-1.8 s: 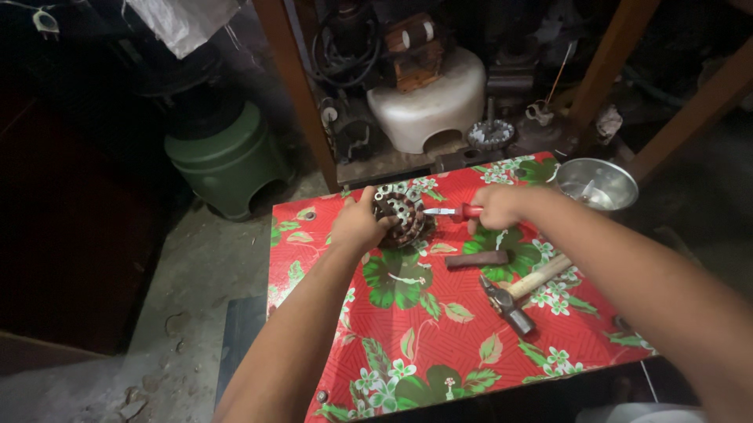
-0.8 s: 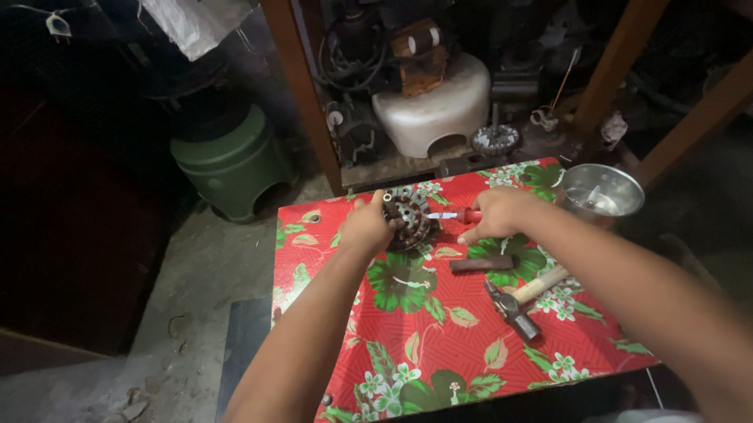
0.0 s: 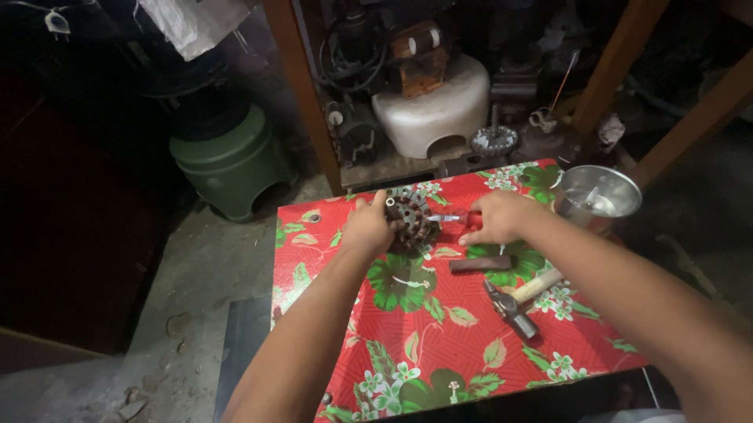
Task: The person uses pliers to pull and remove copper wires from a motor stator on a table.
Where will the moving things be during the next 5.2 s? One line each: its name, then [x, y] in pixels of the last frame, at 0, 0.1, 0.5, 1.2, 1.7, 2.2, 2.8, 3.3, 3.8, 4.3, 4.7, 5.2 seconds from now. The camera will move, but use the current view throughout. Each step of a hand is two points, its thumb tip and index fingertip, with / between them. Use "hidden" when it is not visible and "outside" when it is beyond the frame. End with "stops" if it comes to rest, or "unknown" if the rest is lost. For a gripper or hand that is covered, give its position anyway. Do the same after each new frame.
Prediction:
right hand: [464, 247]/[480, 223] [466, 247]/[478, 221] [471, 243]/[481, 224] [494, 226]/[481, 231] [495, 233]/[475, 238] [483, 239]/[476, 239] [478, 243]/[481, 238] [481, 240]/[480, 234] [480, 242]/[484, 233] [483, 228]/[481, 222] [488, 232]/[480, 238] [473, 239]/[471, 235]

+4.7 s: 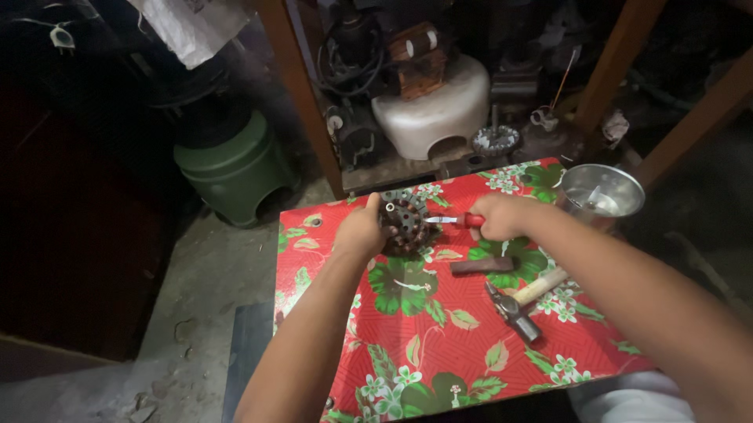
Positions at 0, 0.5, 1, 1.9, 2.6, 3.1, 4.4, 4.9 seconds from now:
left hand: [394, 232]/[377, 204] [393, 234]/[378, 205] [393, 231]/[373, 207] [422, 255]/[373, 201] stops
right hand: [486, 232]/[478, 238] [471, 239]/[469, 235] [477, 234]/[475, 227] [481, 229]/[464, 209] [469, 245]/[479, 222] [465, 246]/[476, 220] [486, 230]/[475, 232] [490, 235]/[464, 232]

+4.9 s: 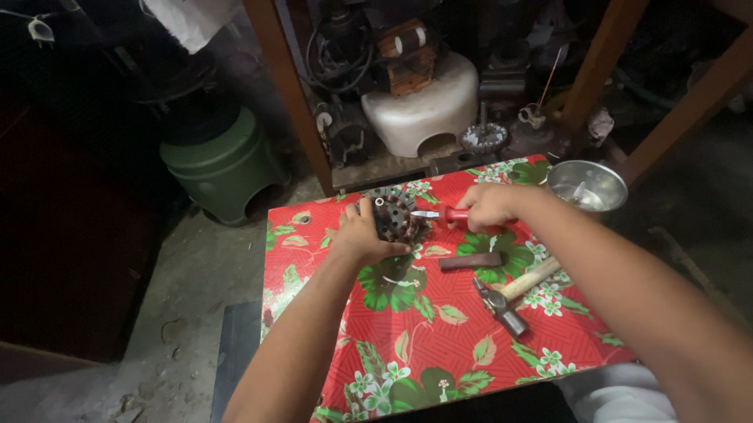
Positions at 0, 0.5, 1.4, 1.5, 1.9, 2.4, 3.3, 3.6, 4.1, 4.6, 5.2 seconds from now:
right hand: [480, 231]/[454, 228] [479, 229]/[453, 220] [463, 225]/[463, 229] [456, 223]/[461, 230] [448, 213]/[461, 215] [459, 229]/[467, 227] [450, 244]/[470, 233] [443, 250]/[473, 239] [447, 249]/[464, 229] [448, 240]/[460, 215] [471, 235]/[464, 222]

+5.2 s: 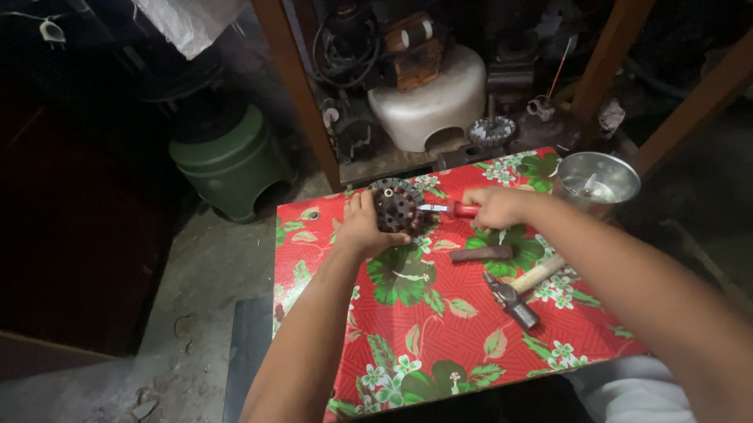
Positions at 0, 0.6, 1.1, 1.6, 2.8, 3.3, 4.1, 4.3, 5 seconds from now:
right hand: [477, 228]/[469, 215] [486, 229]/[465, 230] [453, 232]/[476, 224] [467, 228]/[477, 211] [479, 232]/[473, 228] [486, 231]/[465, 230] [451, 236]/[476, 225] [449, 240]/[481, 224] [473, 223]/[469, 198]

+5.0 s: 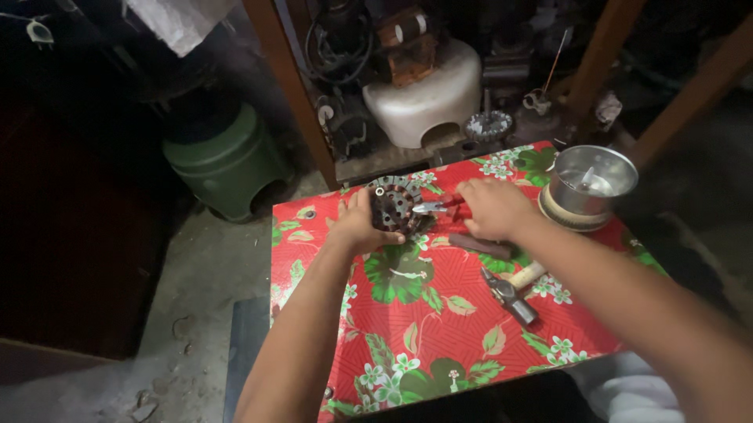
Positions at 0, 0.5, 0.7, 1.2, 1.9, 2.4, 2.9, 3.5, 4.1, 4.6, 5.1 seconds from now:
red-handled pliers: [449, 208] [468, 190] [469, 191] [456, 190] [452, 190] [448, 199] [446, 193] [451, 214] [450, 198] stops
left hand: [402, 245]/[370, 188] [395, 245]/[376, 193] [400, 244]/[375, 196] [402, 245]/[370, 192] [401, 247]/[367, 188] [395, 250]/[367, 188] [403, 242]/[371, 191] [408, 228]/[389, 196] [402, 217]/[375, 193] stops
right hand: [469, 220]/[464, 195] [493, 204]/[488, 185] [498, 206]/[489, 193] [491, 215]/[470, 194] [480, 202]/[469, 187] [475, 208]/[468, 198] [473, 203]/[455, 163] [471, 225]/[461, 213] [481, 208]/[466, 195] stops

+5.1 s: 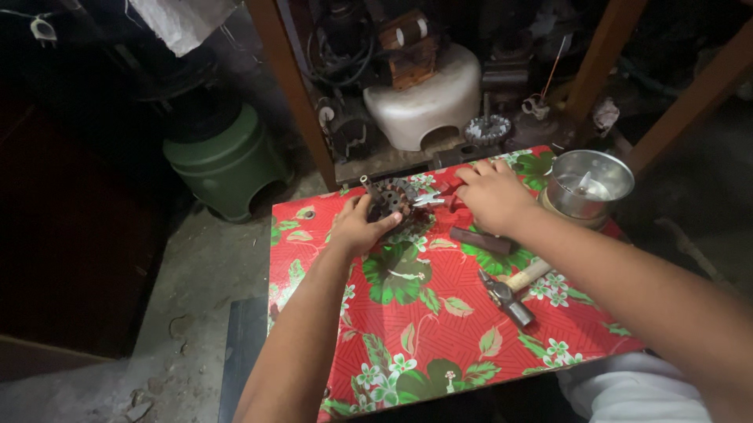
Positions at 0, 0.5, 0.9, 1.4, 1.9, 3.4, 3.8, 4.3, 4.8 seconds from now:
red-handled pliers: [447, 199] [447, 202] [448, 202] [454, 218] [451, 204] [447, 197] [447, 196] [449, 198] [450, 202]
left hand: [400, 219]/[373, 195] [402, 225]/[370, 191] [404, 230]/[370, 193] [405, 234]/[387, 200] [408, 240]/[370, 192] [403, 238]/[368, 196] stops
right hand: [482, 210]/[467, 197] [466, 218]/[467, 188] [462, 222]/[467, 189] [463, 238]/[463, 221] [484, 218]/[473, 206] [478, 202]/[467, 196] [478, 197]/[461, 185] [468, 215]/[470, 184] [464, 223]/[473, 199]

